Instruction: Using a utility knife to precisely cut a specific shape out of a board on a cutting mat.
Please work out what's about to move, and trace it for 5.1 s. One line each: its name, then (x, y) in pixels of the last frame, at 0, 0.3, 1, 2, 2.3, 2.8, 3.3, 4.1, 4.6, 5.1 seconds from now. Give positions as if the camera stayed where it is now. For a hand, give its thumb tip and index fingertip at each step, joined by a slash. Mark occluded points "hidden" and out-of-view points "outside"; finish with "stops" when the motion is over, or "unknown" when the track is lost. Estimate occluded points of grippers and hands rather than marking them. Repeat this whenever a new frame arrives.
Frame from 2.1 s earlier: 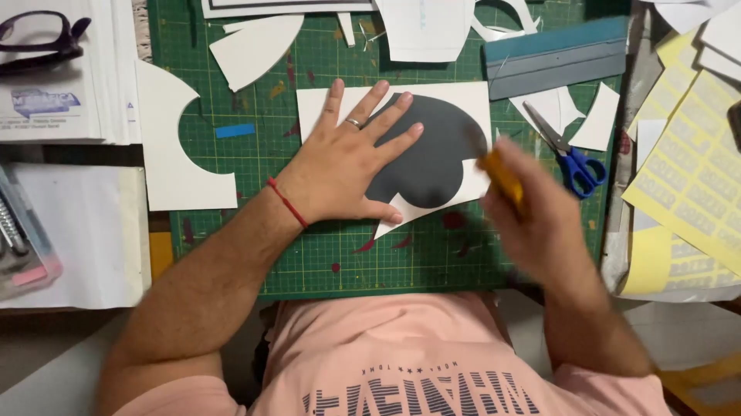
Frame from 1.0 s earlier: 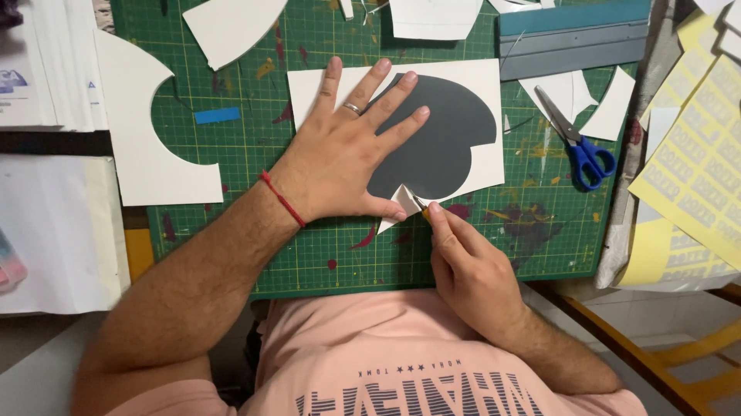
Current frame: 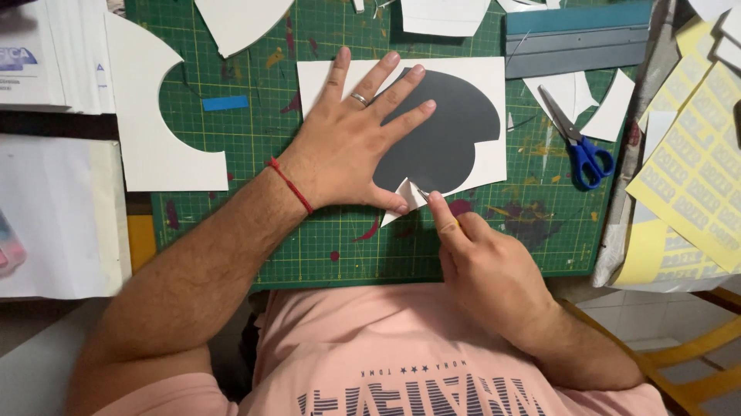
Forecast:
yellow utility knife: (443, 220) (446, 219) (452, 220) (461, 219) (463, 218) (469, 216) (474, 213) (483, 209) (487, 205) (490, 201)
right hand: (451, 242)/(433, 196) (452, 241)/(434, 196) (459, 237)/(439, 197) (470, 237)/(440, 199) (476, 238)/(441, 198) (478, 234)/(445, 199) (488, 233)/(448, 199) (499, 227)/(453, 201) (505, 221)/(453, 198) (510, 213)/(457, 194)

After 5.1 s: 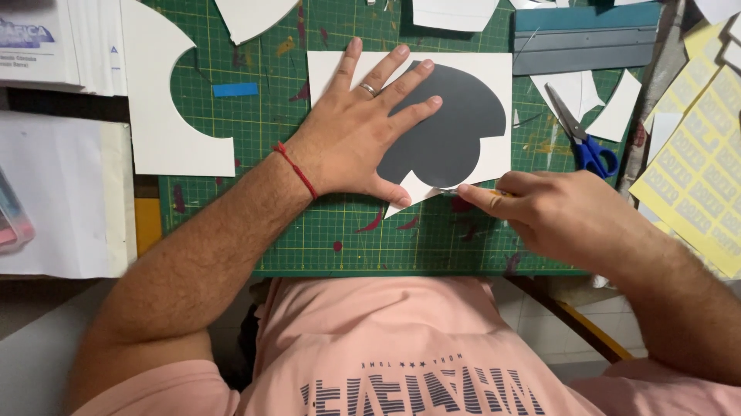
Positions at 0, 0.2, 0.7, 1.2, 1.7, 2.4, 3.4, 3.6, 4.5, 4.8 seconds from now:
yellow utility knife: (496, 194) (498, 191) (500, 188) (502, 185) (505, 181) (506, 176) (512, 173) (519, 173) (530, 175) (534, 177)
right hand: (515, 207)/(462, 187) (516, 206)/(464, 187) (517, 202)/(464, 191) (517, 198)/(465, 189) (527, 200)/(468, 187) (535, 179)/(470, 182) (540, 176)/(476, 180) (543, 177)/(487, 180) (555, 184)/(501, 182) (552, 189)/(513, 193)

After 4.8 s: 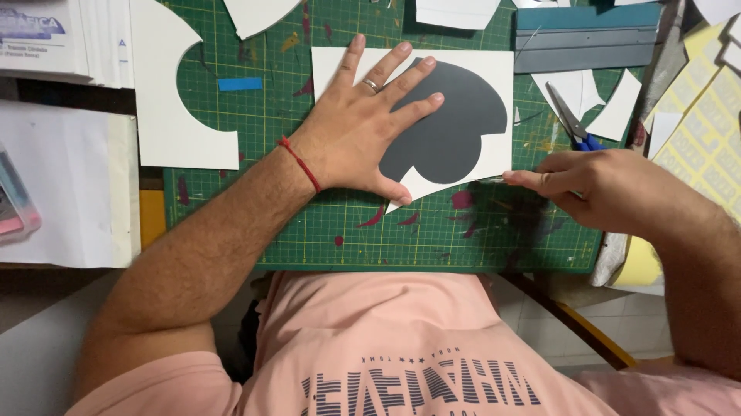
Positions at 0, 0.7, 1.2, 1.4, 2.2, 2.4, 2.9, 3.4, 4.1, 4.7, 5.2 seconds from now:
yellow utility knife: (535, 174) (547, 184) (564, 152) (576, 156) (597, 180) (604, 176) (608, 175) (641, 177) (602, 245) (602, 176) (650, 168)
white board with dark gray shape: (412, 120) (414, 122) (419, 130) (433, 127) (440, 119) (458, 102) (467, 81) (475, 101) (534, 177) (513, 129) (549, 129)
white curved triangular offcut: hidden hidden hidden hidden (476, 192) (475, 180) (499, 231) (491, 203) (479, 158) (479, 158) (404, 106)
left hand: (406, 207)/(442, 97) (423, 203)/(429, 125) (441, 203)/(447, 194) (455, 203)/(456, 196) (461, 207)/(459, 199) (466, 199)/(466, 187) (483, 235)/(478, 236) (322, 3)/outside (432, 213)/(469, 190) (469, 310)/(503, 207) (391, 108)/(373, 95)
right hand: (553, 186)/(514, 190) (530, 195)/(528, 171) (520, 162)/(536, 160) (529, 171)/(549, 169) (544, 188)/(564, 189) (543, 185)/(567, 185) (550, 175)/(575, 183) (582, 188)/(606, 184) (594, 257)/(602, 214) (572, 159)/(585, 153) (620, 159)/(640, 142)

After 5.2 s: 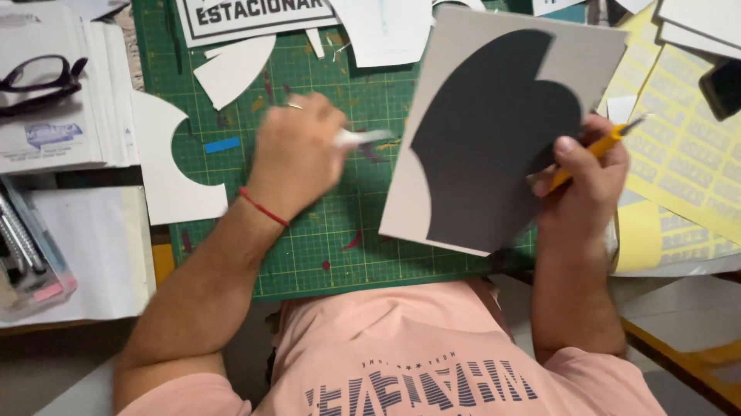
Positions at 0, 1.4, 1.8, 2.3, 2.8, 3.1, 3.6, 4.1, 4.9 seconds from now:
yellow utility knife: (593, 151) (440, 176) hidden hidden hidden hidden hidden hidden hidden
white board with dark gray shape: (494, 133) (424, 231) (423, 234) stops
white curved triangular offcut: (353, 138) (281, 95) stops
left hand: (353, 140)/(335, 132) (372, 138)/(361, 150) (373, 140)/(364, 154) (373, 143)/(367, 155) (370, 141)/(366, 155) stops
right hand: (561, 148)/(579, 129) (439, 155)/(425, 175) (440, 168)/(427, 189) (440, 186)/(423, 200) (443, 203)/(427, 204) (443, 206)/(429, 207) (445, 211)/(430, 208) (449, 207)/(433, 206) (447, 205)/(437, 205)

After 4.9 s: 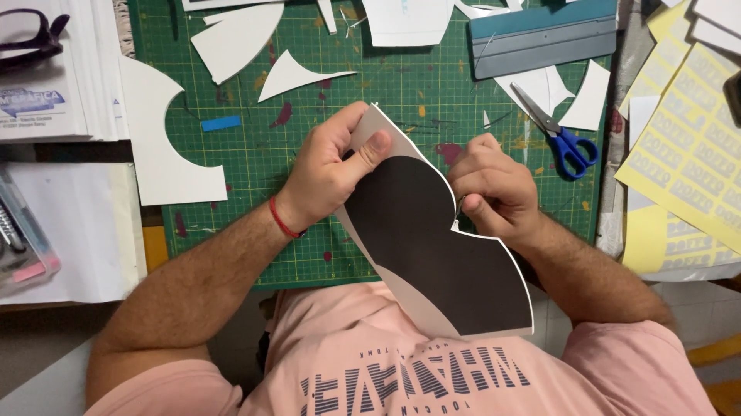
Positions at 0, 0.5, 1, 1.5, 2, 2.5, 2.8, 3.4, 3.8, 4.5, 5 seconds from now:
yellow utility knife: hidden hidden hidden (502, 181) (486, 204) (489, 197) (494, 195) (481, 216) (484, 207) (491, 192) (471, 178)
white board with dark gray shape: (432, 237) (430, 237) (432, 237) (434, 239) (435, 241) (434, 245) (433, 244) (433, 236) (433, 237) (436, 240) (360, 196)
left hand: (384, 130)/(381, 151) (383, 130)/(380, 151) (385, 133)/(383, 153) (388, 135)/(383, 155) (391, 141)/(384, 159) (394, 146)/(383, 162) (392, 150)/(384, 161) (393, 148)/(376, 158) (395, 147)/(376, 159) (397, 152)/(380, 162) (315, 92)/(294, 108)
right hand: (465, 205)/(451, 203) (464, 214)/(450, 208) (464, 218)/(450, 212) (511, 186)/(477, 178) (483, 242)/(472, 235) (478, 229)/(464, 237) (481, 233)/(467, 237) (486, 227)/(480, 217) (479, 227)/(464, 220) (495, 181)/(494, 183) (439, 189)/(442, 153)

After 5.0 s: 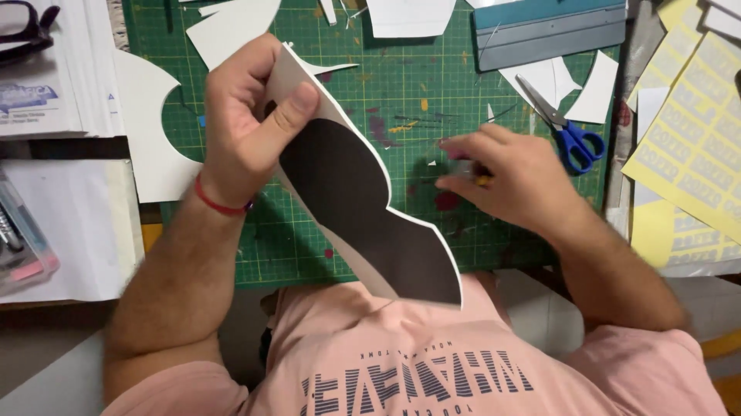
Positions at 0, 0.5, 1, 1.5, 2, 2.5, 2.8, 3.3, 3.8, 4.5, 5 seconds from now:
yellow utility knife: (475, 173) (509, 101) (541, 103) (547, 176) (524, 168) (462, 146) (455, 139) (451, 136) (449, 136) (469, 137) (470, 139)
white board with dark gray shape: (361, 194) (364, 187) (371, 181) (397, 181) (381, 172) (386, 165) stops
left hand: (314, 88)/(292, 104) (338, 91)/(312, 90) (370, 105)/(357, 43) (422, 151)/(355, 87) (378, 222)/(403, 105) (418, 203)/(419, 92) stops
right hand: (442, 185)/(444, 148) (505, 97)/(498, 85) (510, 106)/(524, 49) (532, 184)/(536, 142) (509, 188)/(524, 143) (484, 165)/(461, 139) (478, 155)/(451, 135) (478, 150)/(449, 131) (477, 150)/(446, 131) (497, 156)/(445, 130) (497, 161)/(446, 131)

